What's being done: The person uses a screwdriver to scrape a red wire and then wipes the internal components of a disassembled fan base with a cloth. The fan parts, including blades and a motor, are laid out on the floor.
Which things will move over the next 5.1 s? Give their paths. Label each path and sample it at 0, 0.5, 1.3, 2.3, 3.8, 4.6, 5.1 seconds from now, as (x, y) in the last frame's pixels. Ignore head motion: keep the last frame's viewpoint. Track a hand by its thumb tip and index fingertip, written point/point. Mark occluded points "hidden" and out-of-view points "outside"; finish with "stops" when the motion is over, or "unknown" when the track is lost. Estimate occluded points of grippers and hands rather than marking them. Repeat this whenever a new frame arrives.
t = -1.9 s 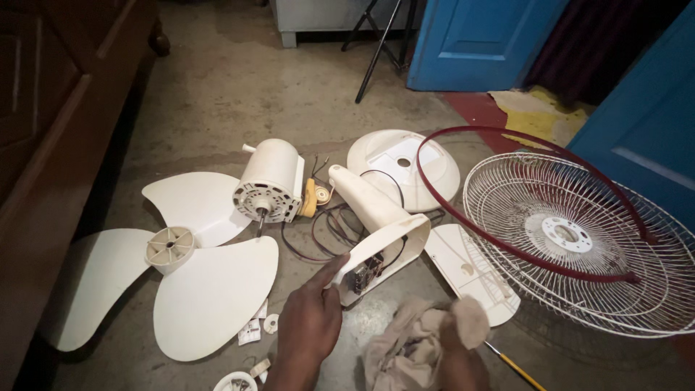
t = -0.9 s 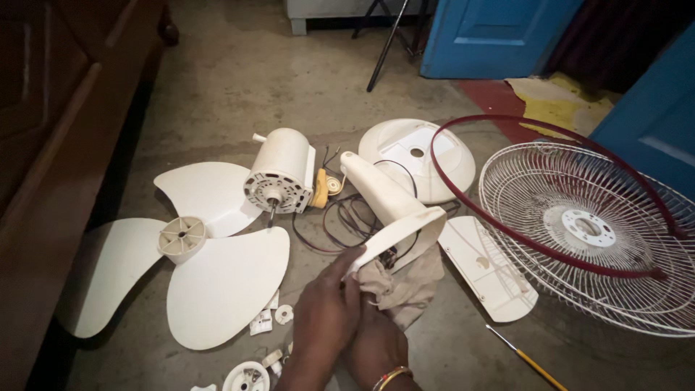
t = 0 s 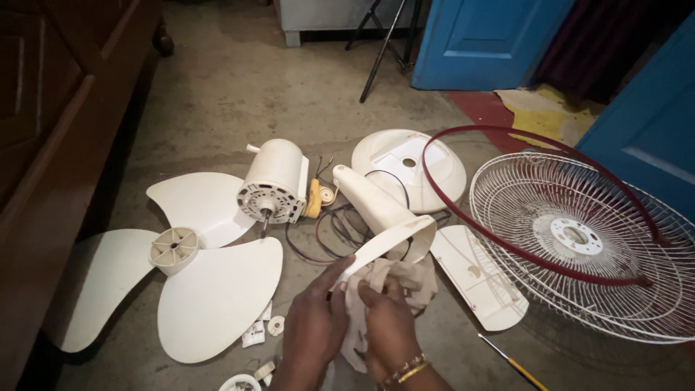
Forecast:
beige cleaning cloth: (393, 291) (384, 302) (386, 308) (431, 290) (434, 229) (436, 294) (579, 256)
white fan stand with switch housing: (387, 227) (386, 227) (393, 220) (380, 225) (372, 228) stops
left hand: (342, 287)/(347, 252) (343, 291)/(337, 256) (315, 296)/(322, 274) (342, 286)/(338, 262) (320, 255)/(316, 242) (332, 269)/(325, 255) (390, 309)/(371, 278)
right hand: (364, 283)/(367, 272) (386, 285)/(379, 275) (365, 335)/(350, 316) (435, 291)/(456, 272) (423, 242)/(433, 239) (463, 288)/(429, 272) (631, 226)/(585, 217)

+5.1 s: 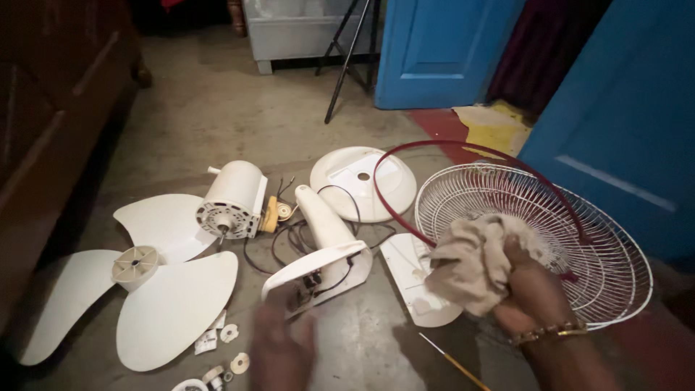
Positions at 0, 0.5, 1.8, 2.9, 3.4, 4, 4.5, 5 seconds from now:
beige cleaning cloth: (476, 261) (505, 255) (358, 297) (359, 313) (351, 327) (325, 321) (317, 326) (384, 271)
white plastic base cover plate: (419, 279) (419, 279) (288, 311) (323, 293) (310, 295) (315, 288) (316, 292) (306, 288)
left hand: (312, 315)/(292, 287) (416, 300)/(403, 304) (258, 322)/(276, 307) (319, 331)/(326, 306) (278, 317)/(310, 303) (298, 348)/(312, 318) (304, 341)/(306, 297) (242, 296)/(273, 286)
right hand: (511, 232)/(482, 225) (541, 228)/(516, 217) (339, 322)/(346, 296) (342, 339)/(346, 309) (342, 341)/(353, 303) (336, 359)/(336, 300) (308, 327)/(332, 290) (381, 267)/(385, 248)

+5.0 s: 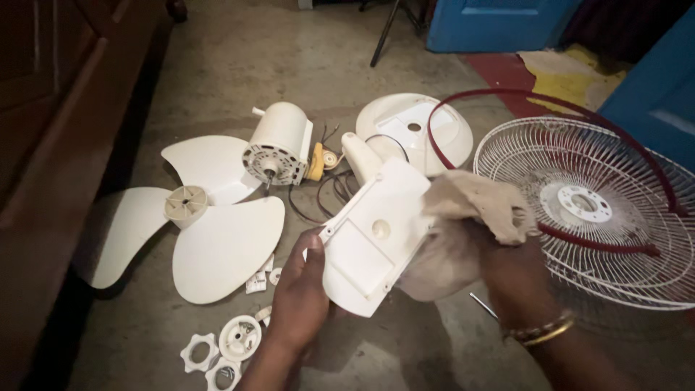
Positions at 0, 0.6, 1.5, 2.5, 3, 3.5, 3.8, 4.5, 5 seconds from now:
beige cleaning cloth: (469, 223) (419, 248) (391, 270) (402, 319) (433, 293) (366, 277) (388, 259) (395, 252) (375, 276)
white plastic base cover plate: (378, 236) (401, 257) (381, 263) (401, 251) (367, 289) (371, 306) (371, 313) (383, 312) (365, 305)
left hand: (313, 239)/(339, 231) (343, 250)/(374, 244) (318, 239)/(349, 239) (371, 272)/(381, 247) (323, 246)/(335, 249) (337, 253)/(352, 263) (339, 254)/(357, 263) (341, 258)/(352, 262) (320, 252)/(338, 257)
right hand: (467, 219)/(469, 198) (372, 323)/(390, 258) (380, 341)/(362, 313) (406, 249)/(388, 268) (489, 204)/(473, 229) (382, 310)/(373, 270) (373, 312)/(366, 270) (409, 295)/(396, 253) (394, 306)/(379, 282)

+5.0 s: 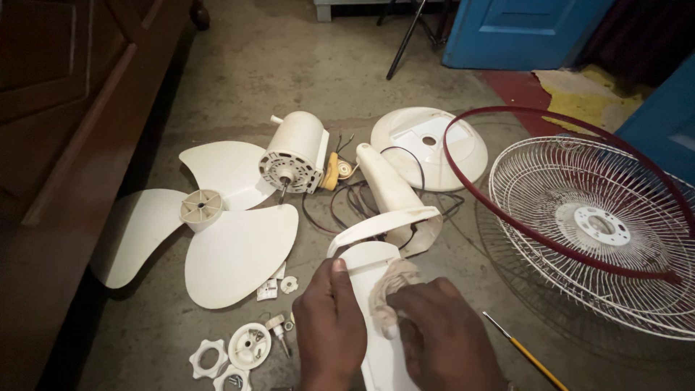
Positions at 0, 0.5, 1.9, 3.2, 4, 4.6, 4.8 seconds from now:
beige cleaning cloth: (391, 291) (395, 282) (421, 253) (425, 306) (435, 302) (404, 321) (395, 327)
white plastic base cover plate: (380, 320) (385, 313) (399, 331) (332, 266) (340, 252) (375, 269) (370, 273)
left hand: (337, 264)/(354, 269) (324, 256)/(341, 266) (346, 265)/(367, 270) (257, 248)/(281, 256) (262, 247)/(285, 239) (364, 259)/(354, 241) (372, 257)/(357, 236)
right hand: (409, 322)/(395, 298) (415, 308)/(398, 284) (419, 269)/(412, 274) (452, 273)/(445, 261) (471, 254)/(447, 261) (399, 316)/(413, 303) (385, 336)/(402, 317)

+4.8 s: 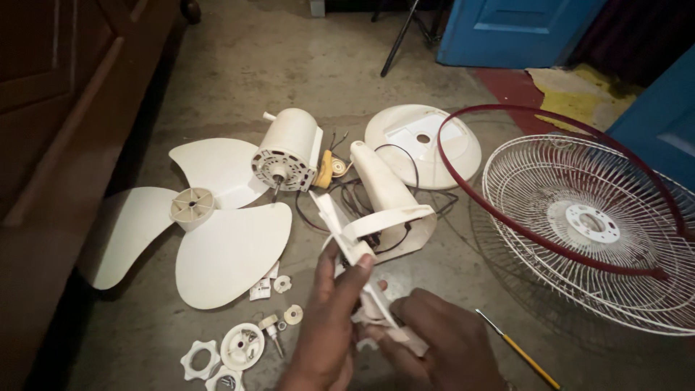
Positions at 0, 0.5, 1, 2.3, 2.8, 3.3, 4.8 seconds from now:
beige cleaning cloth: (389, 326) (437, 343) (450, 322) (427, 296) (417, 286) (428, 309) (420, 315)
white plastic base cover plate: (364, 272) (369, 291) (381, 265) (398, 320) (392, 321) (394, 322) (382, 309)
left hand: (366, 256)/(350, 234) (327, 254)/(389, 257) (325, 259)/(357, 266) (348, 284)/(392, 292) (333, 286)/(391, 274) (340, 281)/(395, 279) (345, 274)/(381, 272)
right hand: (379, 335)/(396, 316) (426, 261)/(406, 278) (440, 284)/(433, 273) (424, 287)/(425, 268) (417, 290)/(420, 268) (423, 284)/(436, 264) (425, 275)/(411, 266)

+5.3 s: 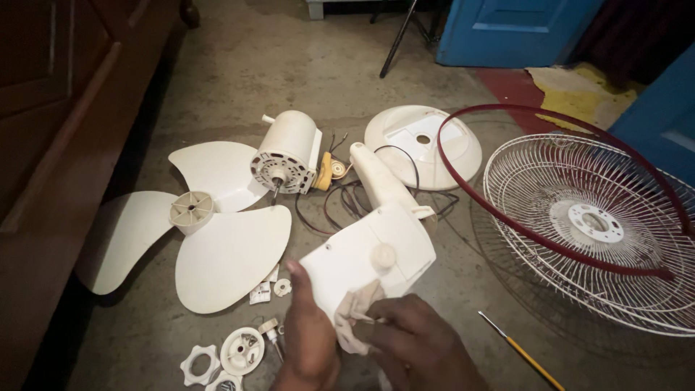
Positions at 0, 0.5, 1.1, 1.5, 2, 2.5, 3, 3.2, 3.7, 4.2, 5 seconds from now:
beige cleaning cloth: (358, 313) (431, 285) (424, 307) (432, 335) (455, 259) (482, 276) (444, 269) (429, 294) (438, 288) (442, 296) (444, 222)
white plastic base cover plate: (369, 269) (389, 300) (384, 291) (374, 279) (397, 304) (389, 289) (372, 282) (356, 271) (349, 252) (383, 271) (398, 299)
left hand: (287, 269)/(340, 264) (319, 263)/(365, 271) (307, 267)/(351, 266) (297, 263)/(343, 253) (366, 292)/(375, 288) (347, 277)/(355, 275) (317, 269)/(328, 264) (301, 260)/(315, 259) (295, 258)/(306, 251) (345, 282)/(348, 272) (368, 287)/(368, 272)
right hand: (377, 353)/(365, 331) (430, 283)/(425, 254) (421, 302)/(420, 273) (443, 297)/(420, 296) (435, 285)/(419, 269) (491, 235)/(486, 221) (450, 268)/(445, 240) (448, 282)/(438, 254) (465, 255)/(464, 233) (438, 271)/(452, 256) (439, 277)/(433, 228)

